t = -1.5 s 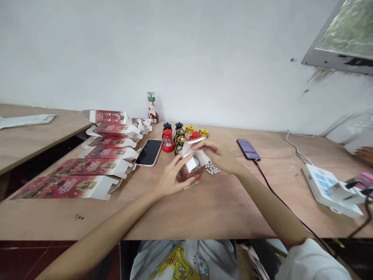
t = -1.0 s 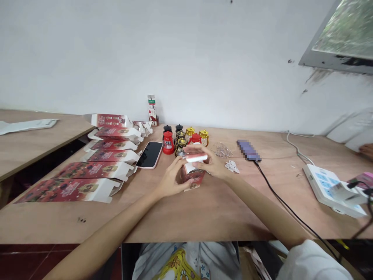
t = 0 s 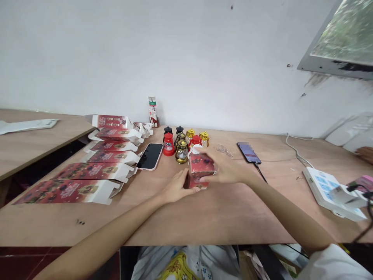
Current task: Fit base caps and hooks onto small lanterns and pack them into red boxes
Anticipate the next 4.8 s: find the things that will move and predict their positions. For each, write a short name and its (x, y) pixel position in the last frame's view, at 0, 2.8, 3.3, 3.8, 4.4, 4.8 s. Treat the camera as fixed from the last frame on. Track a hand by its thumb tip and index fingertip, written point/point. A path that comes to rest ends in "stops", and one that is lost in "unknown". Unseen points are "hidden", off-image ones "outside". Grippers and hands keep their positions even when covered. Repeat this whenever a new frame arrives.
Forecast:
red printed box: (201, 170) (178, 120) stops
small white lantern: hidden (196, 156) (196, 156) (196, 156) (192, 175) (181, 167)
left hand: (197, 189)/(196, 172) (195, 187)/(198, 176) (196, 188)/(198, 177) (197, 189)/(200, 176) (194, 169)/(201, 175) (190, 171)/(189, 161)

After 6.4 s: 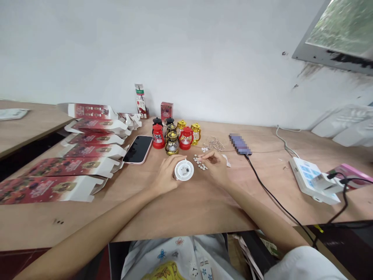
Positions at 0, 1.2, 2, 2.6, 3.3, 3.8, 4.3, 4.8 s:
small white lantern: (183, 170) (180, 169) (181, 170) (184, 172) (177, 165) (178, 165) (178, 166) (184, 171)
left hand: (183, 175)/(187, 159) (177, 173)/(185, 161) (178, 174)/(186, 162) (181, 174)/(188, 164) (179, 168)/(182, 159) (180, 168)/(183, 159) (178, 169)/(183, 160) (182, 174)/(189, 164)
right hand: (199, 158)/(203, 159) (206, 158)/(202, 157) (206, 158)/(204, 158) (188, 175)/(185, 175) (205, 160)/(202, 159) (206, 161)/(202, 162) (203, 159)/(201, 159) (191, 173)/(187, 175)

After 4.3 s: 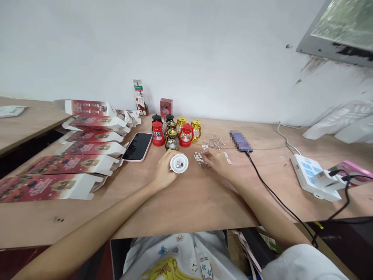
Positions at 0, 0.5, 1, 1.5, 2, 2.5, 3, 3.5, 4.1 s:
small white lantern: (178, 163) (184, 168) (187, 169) (181, 162) (177, 158) (177, 158) (178, 161) (182, 169) (183, 172)
left hand: (178, 166)/(183, 157) (182, 172)/(189, 161) (183, 171)/(190, 159) (182, 166)/(182, 153) (176, 165)/(178, 154) (177, 165)/(178, 155) (178, 165)/(179, 155) (180, 171)/(186, 163) (181, 173)/(185, 165)
right hand: (204, 156)/(202, 156) (191, 170)/(187, 172) (189, 167)/(196, 159) (204, 152)/(202, 151) (221, 157)/(214, 155) (223, 157)/(216, 153) (200, 156)/(204, 151) (191, 169)/(192, 164) (188, 170)/(190, 166)

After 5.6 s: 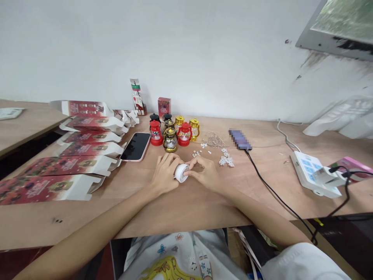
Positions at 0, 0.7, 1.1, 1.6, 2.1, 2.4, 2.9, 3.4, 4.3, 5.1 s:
small white lantern: (181, 173) (179, 167) (174, 157) (180, 167) (181, 169) (180, 169) (180, 169) (180, 169) (179, 166) (175, 162)
left hand: (179, 173)/(182, 167) (176, 169)/(182, 161) (174, 164)/(175, 153) (178, 171)/(182, 161) (177, 172)/(181, 164) (175, 172)/(182, 163) (173, 172)/(181, 162) (173, 172)/(181, 162) (173, 170)/(180, 160) (172, 164)/(175, 155)
right hand: (183, 172)/(190, 171) (194, 159)/(190, 159) (207, 152)/(201, 148) (189, 170)/(187, 170) (190, 171)/(188, 168) (189, 172)/(188, 168) (214, 152)/(209, 146) (216, 154)/(207, 148) (196, 166)/(189, 165) (190, 177)/(187, 180)

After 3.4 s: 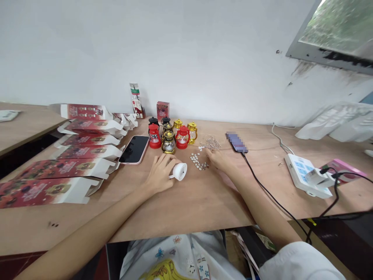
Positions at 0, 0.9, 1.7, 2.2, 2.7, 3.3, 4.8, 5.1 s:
small white lantern: (178, 171) (178, 169) (173, 164) (173, 164) (174, 165) (177, 170) (177, 164) (177, 164)
small white plastic cap: hidden hidden (182, 182) (181, 182) (182, 179) (185, 174) hidden hidden
left hand: (172, 175)/(179, 165) (172, 173)/(178, 163) (170, 167)/(173, 158) (170, 167)/(173, 159) (170, 167)/(175, 159) (175, 170)/(180, 162) (177, 168)/(178, 156) (176, 168)/(177, 157)
right hand: (213, 157)/(205, 150) (194, 168)/(187, 167) (188, 179)/(185, 182) (183, 184)/(183, 185) (183, 184)/(180, 184) (187, 179)/(183, 181) (203, 153)/(201, 151) (217, 152)/(215, 152)

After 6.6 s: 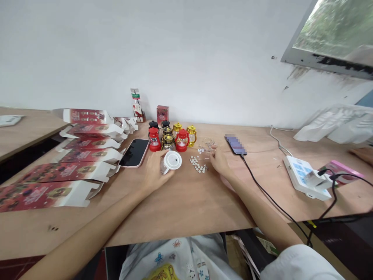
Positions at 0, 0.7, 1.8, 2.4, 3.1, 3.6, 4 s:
left hand: (171, 167)/(168, 152) (170, 155)/(165, 152) (170, 157)/(172, 155) (170, 157)/(172, 155) (171, 157)/(173, 157) stops
right hand: (212, 155)/(211, 149) (200, 161)/(204, 154) (190, 170)/(191, 155) (189, 171)/(190, 156) (188, 174)/(189, 159) (190, 173)/(190, 158) (191, 171)/(191, 157)

